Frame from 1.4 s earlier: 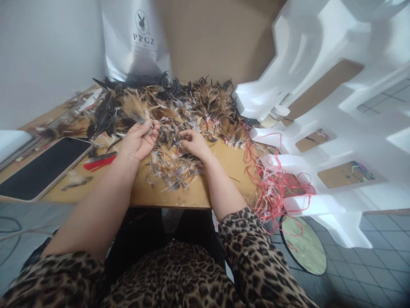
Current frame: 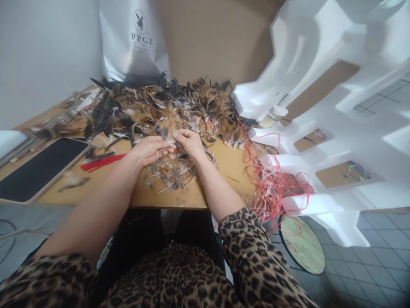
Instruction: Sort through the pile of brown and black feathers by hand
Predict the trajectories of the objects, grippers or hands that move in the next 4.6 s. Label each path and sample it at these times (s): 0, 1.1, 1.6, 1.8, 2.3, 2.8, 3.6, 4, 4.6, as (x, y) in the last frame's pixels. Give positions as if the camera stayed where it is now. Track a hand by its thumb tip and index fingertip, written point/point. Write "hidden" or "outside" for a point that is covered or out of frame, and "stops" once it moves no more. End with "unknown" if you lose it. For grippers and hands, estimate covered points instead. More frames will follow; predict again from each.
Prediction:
bunch of brown feathers: (168, 124) (167, 125) (168, 125) (169, 125) (169, 123) (115, 107) (137, 117) (138, 116) (143, 118)
left hand: (172, 143)/(172, 145) (172, 144)/(172, 145) (174, 143)/(173, 147) (175, 146)/(173, 148) (171, 141)/(171, 142) (130, 117)/(131, 120) (147, 132)/(147, 132) (149, 133)/(150, 133) (154, 134)/(155, 135)
right hand: (172, 133)/(174, 136) (171, 136)/(174, 139) (171, 136)/(172, 138) (170, 138)/(172, 141) (170, 135)/(170, 138) (155, 142)/(153, 143) (166, 131)/(164, 134) (163, 130)/(162, 129) (159, 127)/(161, 133)

